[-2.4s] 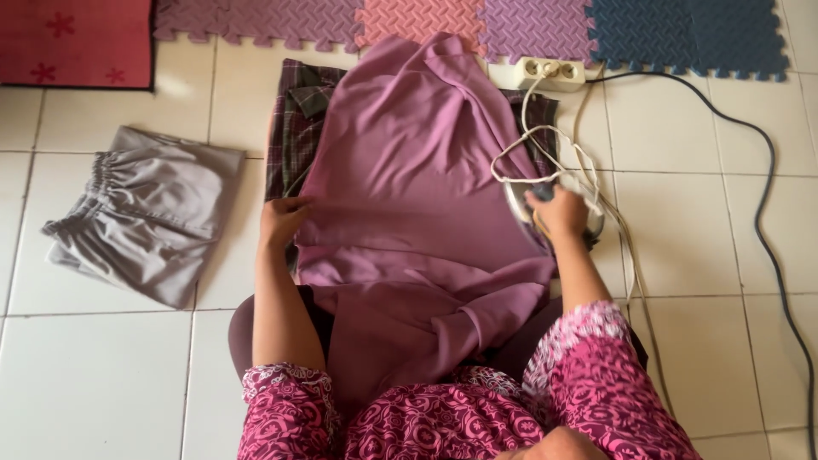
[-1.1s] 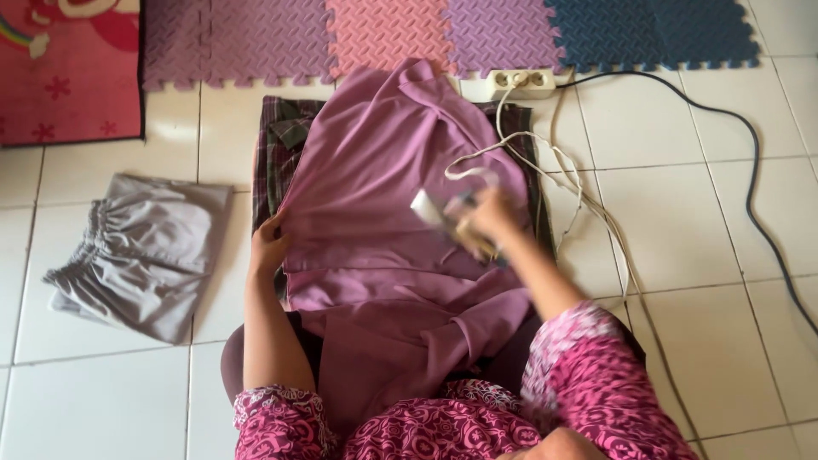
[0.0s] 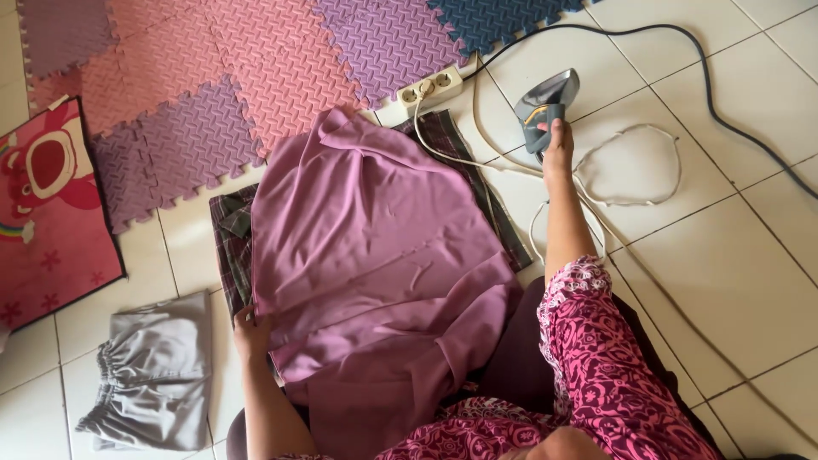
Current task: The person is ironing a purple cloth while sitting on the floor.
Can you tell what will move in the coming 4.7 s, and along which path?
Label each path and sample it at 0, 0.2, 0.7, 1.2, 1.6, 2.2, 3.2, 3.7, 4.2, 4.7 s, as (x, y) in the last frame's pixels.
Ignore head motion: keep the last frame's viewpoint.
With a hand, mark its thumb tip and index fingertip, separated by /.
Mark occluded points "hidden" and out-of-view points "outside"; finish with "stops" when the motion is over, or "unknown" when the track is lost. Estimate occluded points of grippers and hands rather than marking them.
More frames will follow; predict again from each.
purple cloth: (381, 268) (377, 264) (360, 259) (350, 310) (359, 343) (356, 308) (369, 345) (392, 356) (349, 308) (339, 267)
gray electric iron: (546, 109) (540, 112) (491, 159) stops
left hand: (272, 312)/(251, 304) (272, 310)/(263, 313) (262, 288)/(265, 288) (193, 383)/(206, 375) (226, 438)/(232, 428) (352, 339)/(341, 323) (264, 345)/(259, 331) outside (163, 307)/(154, 299) (184, 218)/(187, 224)
right hand: (562, 117)/(551, 118) (552, 117)/(542, 119) (451, 221)/(464, 213) (511, 222)/(513, 216) (509, 326)/(501, 306) (408, 201)/(415, 192) (513, 271)/(502, 258) (575, 160)/(578, 149) (449, 150)/(453, 148) (408, 107)/(408, 108)

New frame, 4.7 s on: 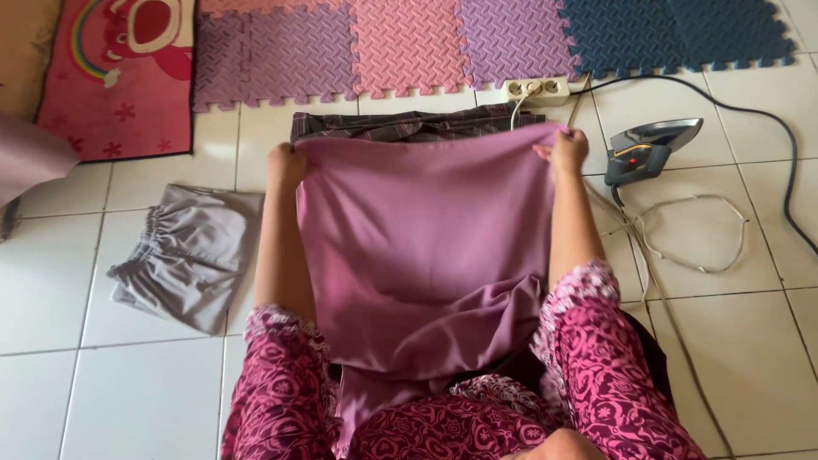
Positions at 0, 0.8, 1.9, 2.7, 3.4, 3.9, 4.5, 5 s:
purple cloth: (424, 256) (418, 240) (414, 241) (414, 250) (422, 229) (426, 225) (430, 237) (431, 239)
gray electric iron: (648, 148) (648, 148) (648, 148) (557, 187) (457, 248) (403, 245) (472, 235) (424, 280)
left hand: (302, 149)/(300, 155) (325, 252)/(292, 246) (335, 246)/(324, 239) (314, 269)/(293, 264) (318, 252)/(304, 251) (328, 264)/(324, 257) (328, 274)/(322, 270) (336, 284)/(330, 288)
right hand: (561, 128)/(559, 128) (520, 253)/(538, 264) (534, 252)/(548, 250) (529, 190)/(558, 179) (440, 255)/(459, 242) (384, 245)/(405, 238) (454, 224)/(476, 218) (411, 281)/(432, 268)

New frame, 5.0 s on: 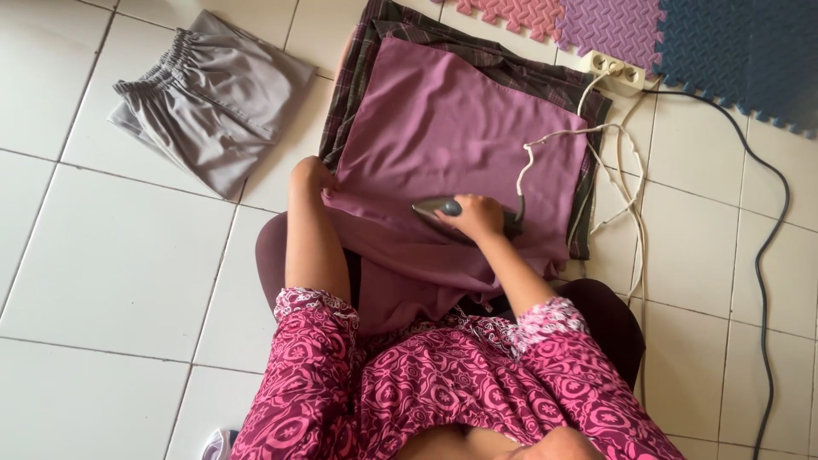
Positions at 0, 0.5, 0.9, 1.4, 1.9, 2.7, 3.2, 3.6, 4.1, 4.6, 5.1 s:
gray electric iron: (460, 217) (401, 193) (382, 179) (407, 139) (421, 88) (415, 110) (429, 213) (455, 173) (487, 109) (496, 90) (478, 197)
left hand: (339, 191)/(330, 193) (331, 201)/(321, 192) (330, 196)/(323, 188) (334, 193)/(325, 188) (329, 190)/(326, 182) (339, 182)/(331, 175) (328, 183)/(325, 182) (337, 166)/(326, 165) (339, 163)/(335, 156) (340, 169)/(349, 160) (339, 170)/(347, 159)
right hand: (434, 214)/(455, 208) (372, 188)/(397, 181) (352, 172)/(376, 165) (379, 130)/(405, 125) (394, 68)/(419, 66) (389, 89)/(411, 92) (401, 210)/(426, 204) (429, 166)/(456, 165) (462, 96)/(488, 93) (477, 68)/(500, 75) (454, 188)/(475, 189)

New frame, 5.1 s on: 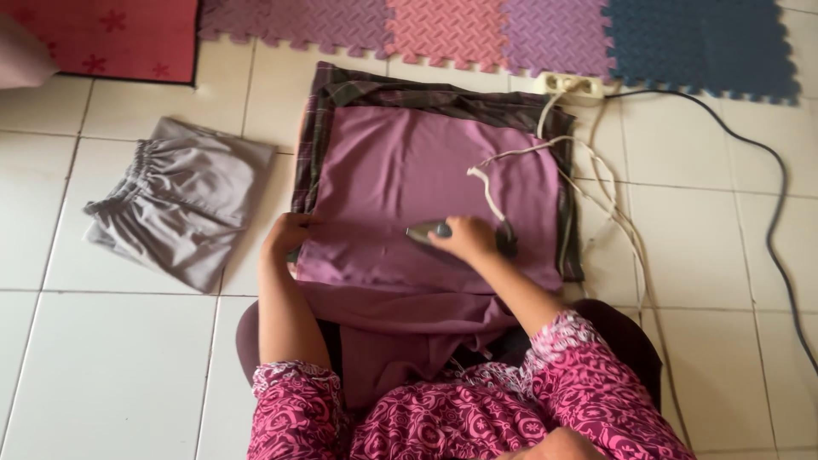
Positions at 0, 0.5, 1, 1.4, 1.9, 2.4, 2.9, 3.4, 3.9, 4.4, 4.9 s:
purple cloth: (432, 230) (427, 235) (422, 236) (420, 233) (413, 241) (416, 233) (411, 224) (416, 222) (411, 230) (420, 245) (451, 228)
gray electric iron: (456, 238) (545, 255) (470, 249) (520, 223) (521, 232) (455, 158) (523, 154) (561, 173) (533, 211) outside (725, 203)
left hand: (316, 232)/(322, 219) (313, 227)/(317, 212) (307, 225)/(317, 209) (306, 225)/(316, 207) (308, 222)/(317, 208) (305, 220)/(313, 197) (300, 216)/(309, 191) (299, 214)/(308, 188) (298, 209)/(302, 190) (404, 263)/(408, 241) (499, 317)/(508, 285)
right hand: (430, 233)/(453, 228) (509, 248)/(533, 243) (445, 241)/(460, 231) (501, 202)/(518, 205) (501, 215)/(516, 208) (436, 142)/(451, 135) (511, 132)/(523, 138) (559, 143)/(573, 152) (527, 171)/(543, 186) outside/(801, 191) (709, 200)/(694, 194)

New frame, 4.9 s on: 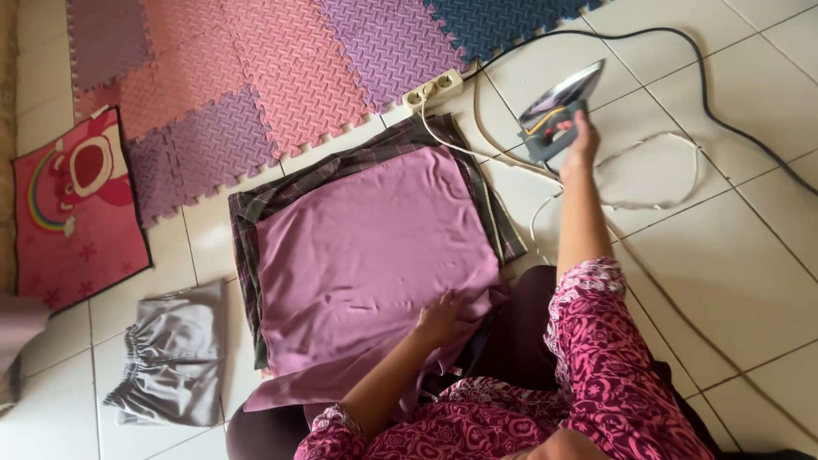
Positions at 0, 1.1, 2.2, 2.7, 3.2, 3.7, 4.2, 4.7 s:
purple cloth: (377, 275) (363, 280) (366, 300) (382, 298) (340, 371) (410, 324) (277, 151) (239, 198)
gray electric iron: (559, 112) (482, 145) stops
left hand: (469, 329)/(465, 294) (276, 288)/(261, 285) (336, 313)/(346, 309) (335, 303)/(341, 301) (287, 354)/(284, 345) (301, 321)/(293, 315) (85, 222)/(70, 222) (56, 297)/(59, 302)
right hand: (584, 109)/(574, 111) (400, 306)/(398, 292) (366, 299)/(363, 301) (376, 319)/(375, 313) (366, 329)/(362, 267) (555, 262)/(531, 237) (525, 41)/(523, 23) (530, 144)/(530, 126)

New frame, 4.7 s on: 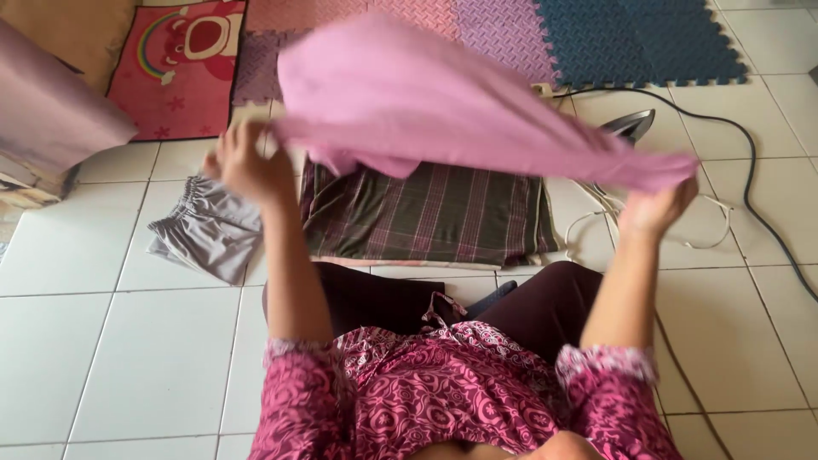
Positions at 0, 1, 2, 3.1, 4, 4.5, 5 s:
purple cloth: (435, 109) (422, 216) (454, 72) (367, 137) (365, 210) (351, 224) (372, 218)
left hand: (265, 121)/(266, 126) (266, 207)/(283, 199) (226, 56)/(214, 39) (200, 185)/(200, 189) (486, 313)/(475, 265) (474, 320)/(473, 321) (494, 355)/(499, 348)
right hand: (680, 166)/(683, 154) (638, 319)/(633, 304) unknown

